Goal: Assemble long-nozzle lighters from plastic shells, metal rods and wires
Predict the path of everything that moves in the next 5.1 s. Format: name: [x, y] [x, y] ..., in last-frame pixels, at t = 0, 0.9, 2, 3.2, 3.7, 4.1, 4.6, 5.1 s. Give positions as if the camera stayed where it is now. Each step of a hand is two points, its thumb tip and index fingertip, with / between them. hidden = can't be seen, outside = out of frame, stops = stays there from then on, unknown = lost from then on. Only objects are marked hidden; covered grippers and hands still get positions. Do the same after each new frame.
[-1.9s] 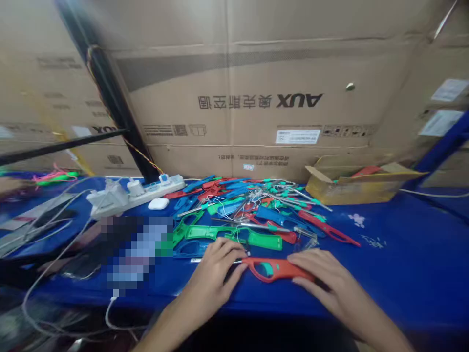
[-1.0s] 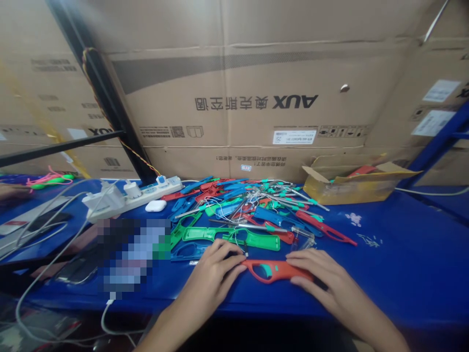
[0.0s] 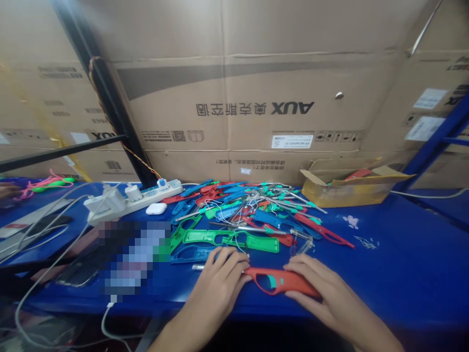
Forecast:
red long-nozzle lighter: [276, 281] [278, 284] [300, 282] [293, 288] [276, 287] [270, 283] stops
left hand: [250, 273]/[252, 267] [249, 276]/[254, 278] [239, 268]/[248, 258] [257, 280]/[265, 270] [247, 287]/[274, 272] [268, 293]/[271, 273] stops
right hand: [289, 293]/[283, 272] [294, 304]/[288, 285] [317, 288]/[336, 321] [309, 279]/[326, 310] [291, 292]/[284, 280] [308, 259]/[303, 255] [316, 250]/[313, 256] [318, 247]/[321, 257]

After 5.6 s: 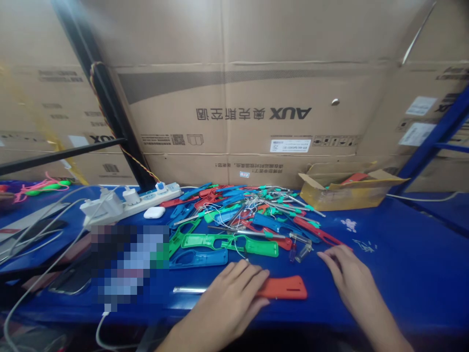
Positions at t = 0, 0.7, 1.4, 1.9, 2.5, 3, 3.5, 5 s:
small purple screwdriver: [302, 239] [302, 239] [302, 239] [302, 239] [308, 259] [347, 277] [341, 272] [321, 262]
right hand: [321, 251]/[324, 261] [295, 272]/[303, 285] [295, 275]/[305, 287] [307, 262]/[290, 249] [305, 267]/[294, 263] [351, 270]/[369, 254] [337, 272]/[344, 258] [321, 266]/[323, 243]

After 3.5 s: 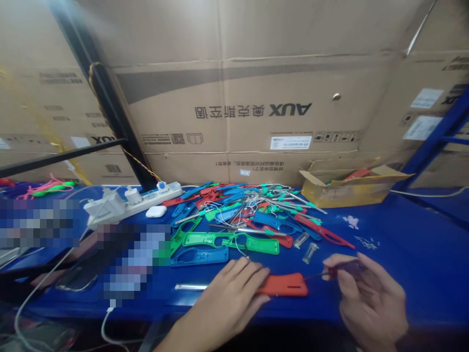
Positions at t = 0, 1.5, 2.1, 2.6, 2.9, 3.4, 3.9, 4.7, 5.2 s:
small purple screwdriver: [341, 269] [321, 259] [330, 266] [325, 260] [327, 263] stops
right hand: [337, 269]/[345, 254] [321, 263]/[324, 240] [319, 265]/[331, 245] [323, 263]/[324, 240] [314, 266]/[322, 247] [328, 266]/[317, 253] [331, 266]/[320, 250] [329, 267]/[322, 252] [329, 270]/[326, 254]

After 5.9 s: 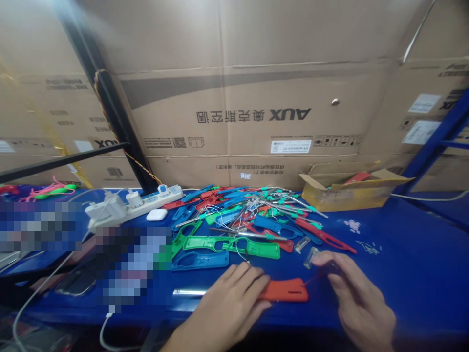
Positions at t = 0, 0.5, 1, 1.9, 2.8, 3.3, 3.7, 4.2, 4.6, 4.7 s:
right hand: [328, 273]/[327, 255] [325, 274]/[324, 262] [326, 275]/[321, 262] [320, 273]/[322, 256] [327, 275]/[327, 260] [329, 278]/[322, 261] [323, 272]/[328, 258] [324, 272]/[313, 264] [326, 267]/[324, 264] [327, 266]/[331, 261]

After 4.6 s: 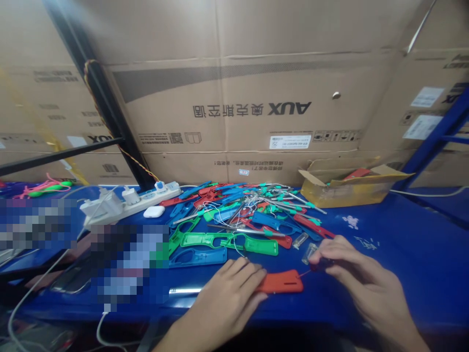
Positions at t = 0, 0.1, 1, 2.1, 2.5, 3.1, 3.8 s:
red long-nozzle lighter: [266, 284] [266, 284] [266, 287] [280, 265] [291, 253] stops
small purple screwdriver: [323, 265] [325, 264] [282, 288] [296, 269] [309, 265] [309, 270] [312, 271]
left hand: [266, 296]/[270, 277] [265, 295]/[270, 277] [259, 286]/[262, 260] [255, 287]/[261, 285] [258, 289]/[261, 287] stops
right hand: [324, 263]/[322, 260] [325, 262]/[329, 257] [286, 284]/[265, 276] [283, 274]/[280, 266] [292, 265]/[289, 254] [289, 265]/[288, 265] [290, 263]/[294, 273]

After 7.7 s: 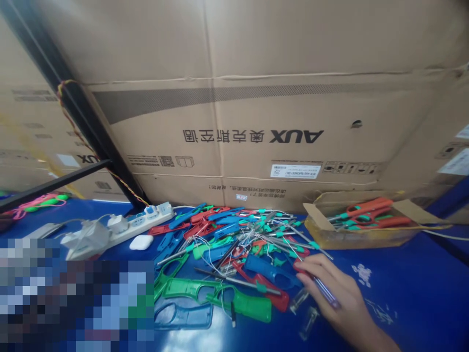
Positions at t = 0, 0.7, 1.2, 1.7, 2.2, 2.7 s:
small purple screwdriver: [322, 288] [311, 311] outside [283, 338] [286, 346] outside
blue plastic lighter shell half: [183, 316] [183, 316] [186, 316] [184, 331] outside outside
right hand: [303, 277]/[295, 268] [294, 304]/[285, 294] [281, 346]/[279, 338] [268, 335]/[268, 331] [272, 342]/[272, 337] outside

